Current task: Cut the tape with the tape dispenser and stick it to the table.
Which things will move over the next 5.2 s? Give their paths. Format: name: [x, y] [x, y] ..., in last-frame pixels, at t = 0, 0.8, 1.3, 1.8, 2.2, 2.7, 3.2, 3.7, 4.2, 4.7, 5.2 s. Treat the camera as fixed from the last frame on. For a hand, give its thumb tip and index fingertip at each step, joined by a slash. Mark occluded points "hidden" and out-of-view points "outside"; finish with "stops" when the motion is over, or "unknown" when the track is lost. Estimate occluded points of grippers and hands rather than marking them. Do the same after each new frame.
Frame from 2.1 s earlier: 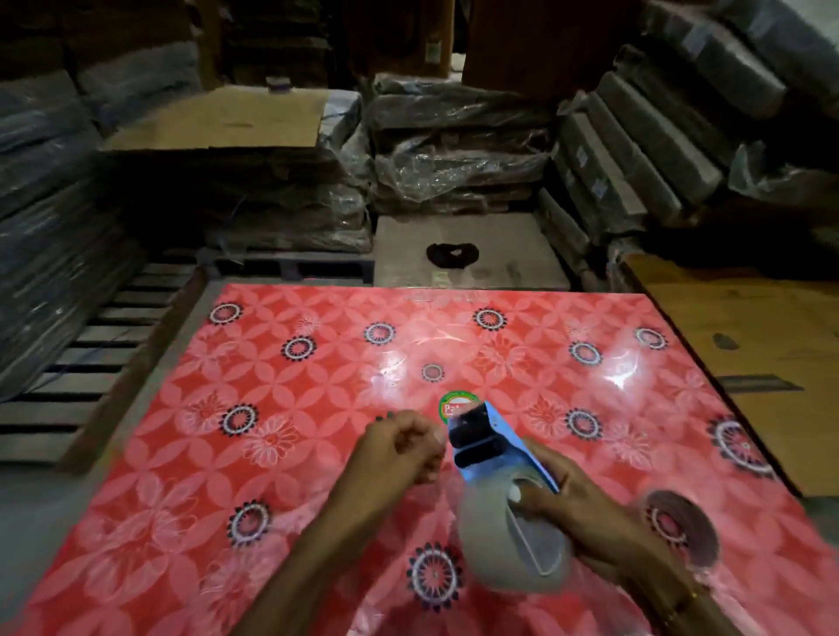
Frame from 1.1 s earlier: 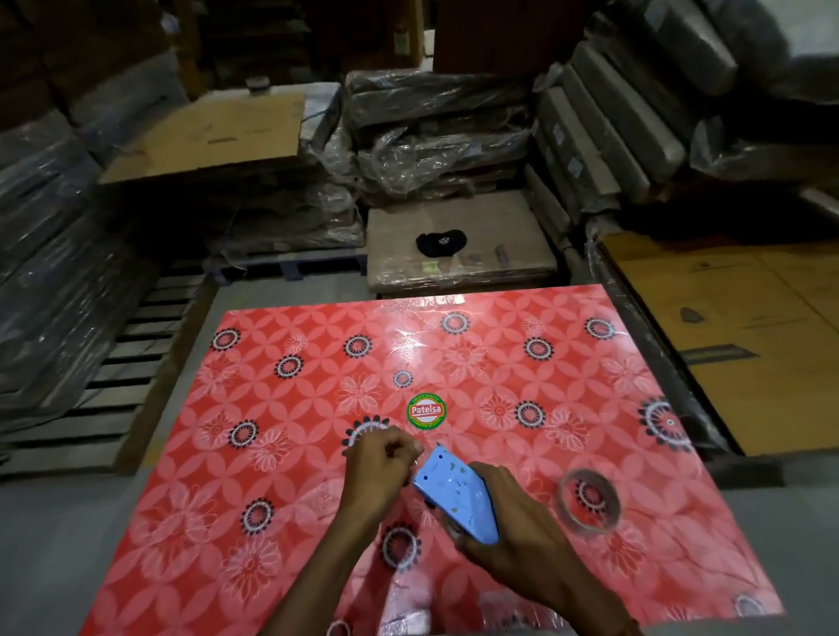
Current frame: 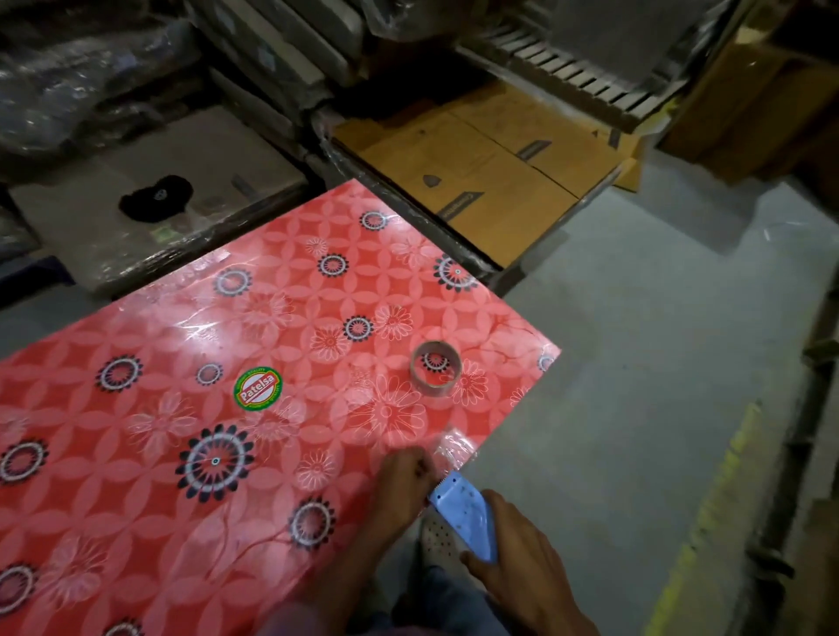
blue tape dispenser with clear tape roll: [463, 518] [454, 482] [455, 487] [456, 488] [464, 495] [476, 506] stops
left hand: [430, 477]/[434, 481] [420, 452]/[425, 459] [428, 444]/[391, 409] [434, 443]/[391, 401] [433, 442]/[392, 400] [432, 443]/[392, 400] [433, 445]/[391, 400] [446, 469]/[408, 413] [416, 449]/[410, 412] [444, 454]/[414, 410] [445, 462]/[417, 416]
right hand: [455, 545]/[473, 484] [455, 515]/[466, 465] [453, 520]/[467, 465] [457, 525]/[469, 474] [464, 536]/[482, 490] [478, 548]/[494, 505] stops

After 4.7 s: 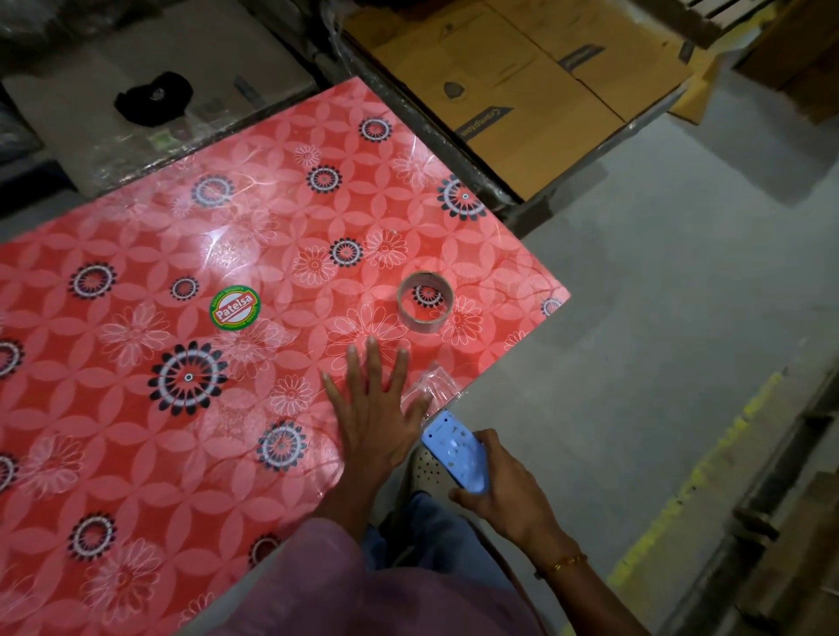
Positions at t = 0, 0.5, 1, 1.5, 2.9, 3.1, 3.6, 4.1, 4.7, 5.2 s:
blue tape dispenser with clear tape roll: [456, 451] [452, 449] [454, 452] [456, 458] [462, 402] [420, 384] [333, 384] [264, 377] [223, 361] [213, 328]
left hand: [424, 391]/[397, 344] [424, 400]/[400, 350] [434, 414]/[399, 349] [426, 402]/[397, 349] [364, 385]/[375, 348] [345, 339]/[346, 313] [282, 382]/[269, 358] [186, 396]/[187, 376] [153, 384]/[160, 364] [159, 357]/[165, 336]
right hand: [448, 493]/[471, 447] [451, 489]/[471, 447] [449, 493]/[474, 451] [449, 489]/[472, 456] [464, 384]/[450, 381] [418, 358]/[401, 362] [312, 355]/[307, 376] [242, 334]/[249, 358] [209, 322]/[211, 343] [193, 294]/[196, 313]

